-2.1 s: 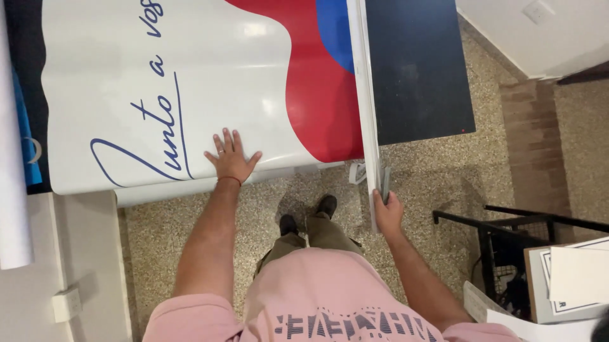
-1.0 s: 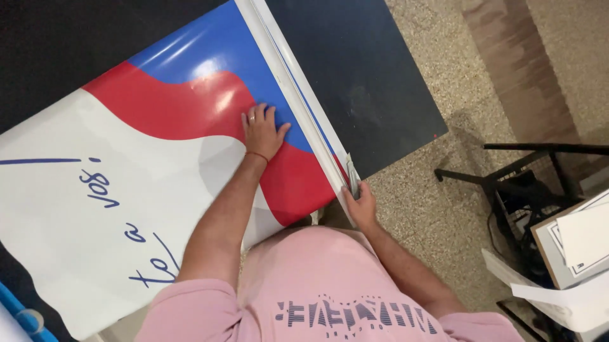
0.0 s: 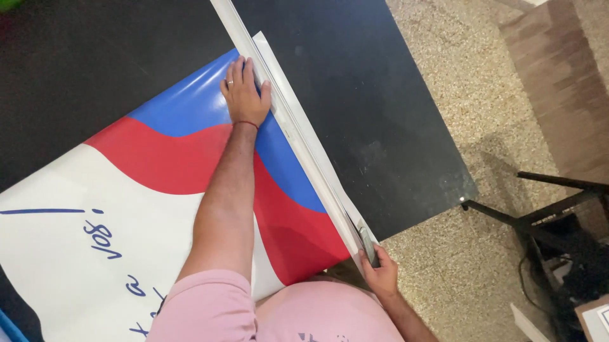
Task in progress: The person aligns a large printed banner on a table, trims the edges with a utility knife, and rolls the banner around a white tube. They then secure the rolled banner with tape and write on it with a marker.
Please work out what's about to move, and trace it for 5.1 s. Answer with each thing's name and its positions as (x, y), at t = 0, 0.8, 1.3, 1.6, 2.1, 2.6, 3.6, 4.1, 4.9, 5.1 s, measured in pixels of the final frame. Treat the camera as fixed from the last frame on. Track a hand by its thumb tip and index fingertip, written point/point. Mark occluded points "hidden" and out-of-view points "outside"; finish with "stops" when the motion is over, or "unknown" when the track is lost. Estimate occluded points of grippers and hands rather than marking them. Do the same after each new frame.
long metal ruler: (284, 119) (284, 121) (288, 125) (291, 131) (291, 132) (291, 130) (291, 134) (289, 132) (303, 128) (306, 129)
grey utility knife: (368, 245) (368, 244) (375, 239) (372, 245) (374, 248) (373, 246) (359, 186) (353, 187) (288, 56) (269, 31)
left hand: (266, 81)/(250, 59) (266, 80)/(250, 56) (267, 83)/(250, 58) (287, 113)/(249, 57) (287, 121)/(249, 57) (286, 119)/(249, 57) (285, 122)/(247, 60) (285, 121)/(246, 59) (303, 150)/(285, 105) (319, 165)/(287, 105)
right hand: (361, 252)/(368, 243) (361, 251)/(365, 244) (360, 251)/(371, 257) (358, 254)/(368, 259) (361, 252)/(368, 254) (361, 251)/(370, 257) (338, 210)/(359, 210) (338, 210)/(356, 207) (299, 77)/(299, 66) (282, 49)/(278, 31)

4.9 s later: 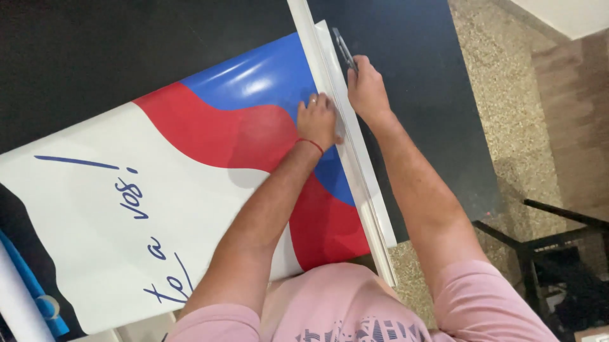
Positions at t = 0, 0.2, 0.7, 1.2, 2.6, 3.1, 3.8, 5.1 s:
grey utility knife: (344, 50) (328, 22) (325, 40) (354, 151) (428, 186) stops
white banner offcut strip: (360, 143) (360, 143) (360, 143) (360, 143) outside outside outside outside
left hand: (339, 144)/(330, 98) (352, 161)/(331, 98) (349, 161)/(332, 100) (345, 162)/(327, 102) (382, 267)/(378, 247) outside outside outside
right hand: (352, 72)/(353, 62) (337, 42)/(336, 24) (337, 54)/(331, 49) (365, 172)/(360, 152) (415, 287)/(401, 252) outside/(392, 333) outside outside

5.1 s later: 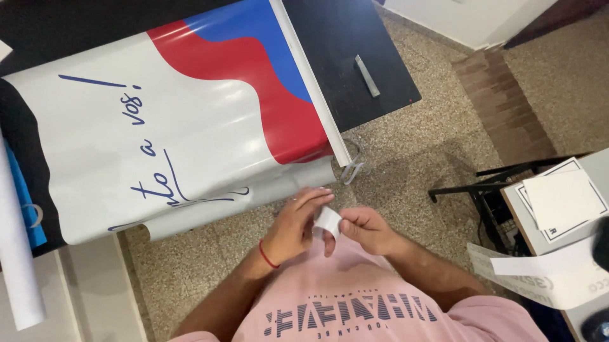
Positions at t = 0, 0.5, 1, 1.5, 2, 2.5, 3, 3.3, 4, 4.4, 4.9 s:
white banner offcut strip: (328, 220) (340, 187) (340, 199) (337, 211) (346, 182) (343, 201) (333, 209) (325, 201) (330, 193) (341, 184) (340, 198)
left hand: (320, 221)/(332, 196) (322, 223)/(321, 196) (338, 244)/(333, 231) (320, 204)/(331, 182) (334, 228)/(331, 217) (337, 217)/(345, 187) (309, 190)/(320, 189) (292, 176)/(307, 172) (304, 183)/(303, 168) (336, 225)/(335, 226) (336, 227)/(338, 198)
right hand: (329, 222)/(330, 241) (329, 213)/(336, 202) (340, 211)/(334, 212) (337, 213)/(344, 230) (324, 224)/(340, 200) (335, 220)/(346, 224) (349, 221)/(343, 229) (348, 217)/(338, 229) (343, 207)/(352, 215) (334, 214)/(336, 196) (344, 201)/(329, 204)

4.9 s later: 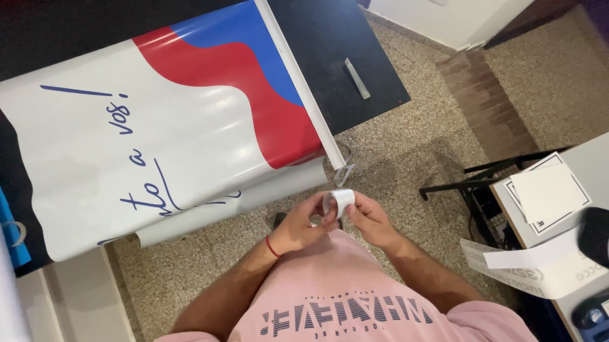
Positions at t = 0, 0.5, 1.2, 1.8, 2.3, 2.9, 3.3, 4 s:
white banner offcut strip: (340, 201) (341, 196) (331, 208) (330, 198) (324, 203) (327, 202) (324, 220) (321, 223)
left hand: (337, 230)/(337, 201) (318, 208)/(330, 188) (337, 218)/(335, 192) (332, 211)/(320, 186) (335, 216)/(323, 185) (336, 214)/(331, 192) (335, 233)/(324, 204) (328, 230)/(326, 217)
right hand: (345, 204)/(329, 207) (336, 218)/(335, 218) (337, 207)/(324, 216) (352, 202)/(343, 176) (336, 204)/(328, 182) (330, 221)/(335, 171) (328, 222)/(323, 209) (335, 231)/(333, 223)

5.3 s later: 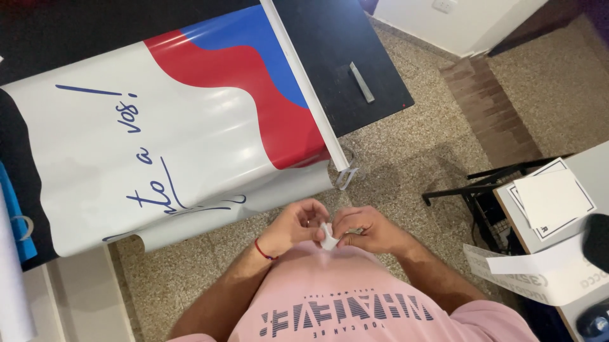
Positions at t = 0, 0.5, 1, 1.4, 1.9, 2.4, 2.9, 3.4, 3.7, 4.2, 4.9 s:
white banner offcut strip: (327, 237) (324, 209) (324, 208) (328, 226) (329, 227) (330, 217) (329, 226) (309, 233) (298, 238) (278, 325) outside
left hand: (324, 231)/(327, 217) (330, 219)/(324, 200) (325, 213)/(319, 208) (325, 223)/(331, 218) (326, 220)/(328, 220) (334, 224)/(329, 218) (331, 227)/(321, 239) (317, 239)/(307, 202) (308, 237)/(294, 218) (279, 314)/(285, 319) outside
right hand: (334, 244)/(332, 238) (330, 217)/(326, 212) (327, 213)/(331, 204) (332, 239)/(337, 227) (332, 239)/(329, 215) (329, 229)/(335, 217) (330, 232)/(345, 236) (298, 227)/(319, 229) (295, 246)/(306, 242) (289, 316)/(298, 307) outside

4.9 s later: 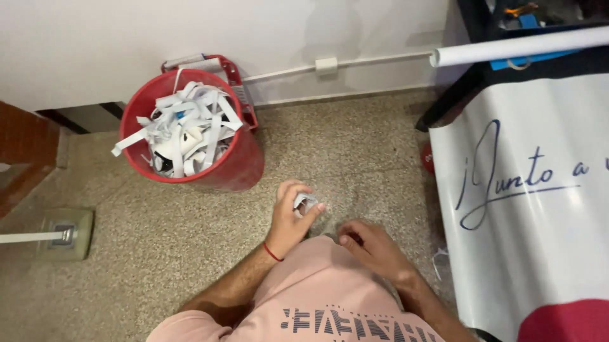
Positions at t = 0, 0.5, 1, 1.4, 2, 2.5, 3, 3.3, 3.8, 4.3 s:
printed white, red and blue banner: (542, 214) (542, 214) (542, 214) (542, 214) (542, 214) (595, 189) (595, 180) outside outside outside
white banner offcut strip: (304, 203) (161, 126) hidden hidden hidden hidden hidden hidden hidden hidden
left hand: (319, 202)/(308, 190) (168, 122)/(117, 109) (302, 193)/(299, 170) (386, 237)/(392, 219) (510, 281)/(517, 260) (557, 253)/(567, 233) (588, 243)/(596, 223) outside outside (605, 260)/(608, 238)
right hand: (339, 235)/(337, 231) (288, 219)/(292, 215) (328, 241)/(333, 233) (442, 305)/(456, 299) outside outside outside outside (600, 306)/outside outside

